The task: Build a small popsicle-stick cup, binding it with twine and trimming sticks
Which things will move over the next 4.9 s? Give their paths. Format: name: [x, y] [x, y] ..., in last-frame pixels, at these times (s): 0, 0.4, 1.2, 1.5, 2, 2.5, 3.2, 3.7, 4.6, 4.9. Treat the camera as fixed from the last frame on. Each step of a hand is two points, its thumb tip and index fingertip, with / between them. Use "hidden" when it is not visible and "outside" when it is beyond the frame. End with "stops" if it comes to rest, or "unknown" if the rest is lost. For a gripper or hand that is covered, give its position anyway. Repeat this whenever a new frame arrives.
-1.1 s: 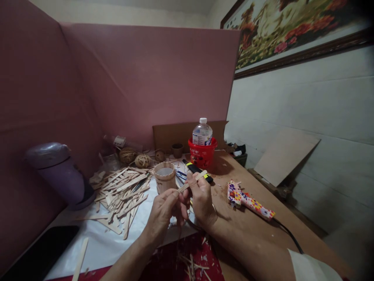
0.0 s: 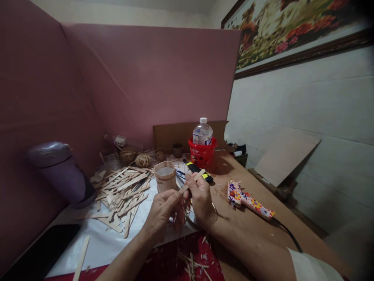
wooden popsicle stick: [191, 182] [191, 179] [179, 175] [180, 177] [181, 176] hidden hidden [178, 176] [187, 174] [187, 174]
left hand: [182, 191]/[183, 206] [182, 190]/[187, 201] [175, 190]/[176, 204] [175, 192]/[176, 207] [174, 187]/[176, 199] [174, 189]/[175, 205] [172, 195]/[172, 210] [169, 185]/[173, 196] [181, 193]/[183, 194] [180, 190]/[182, 197]
right hand: [187, 173]/[187, 184] [188, 169]/[188, 181] [177, 190]/[173, 190] [178, 188]/[176, 193] [180, 186]/[181, 190] [177, 191]/[175, 193] [176, 194]/[177, 197] [189, 171]/[188, 177] [191, 166]/[192, 175] [191, 166]/[193, 175]

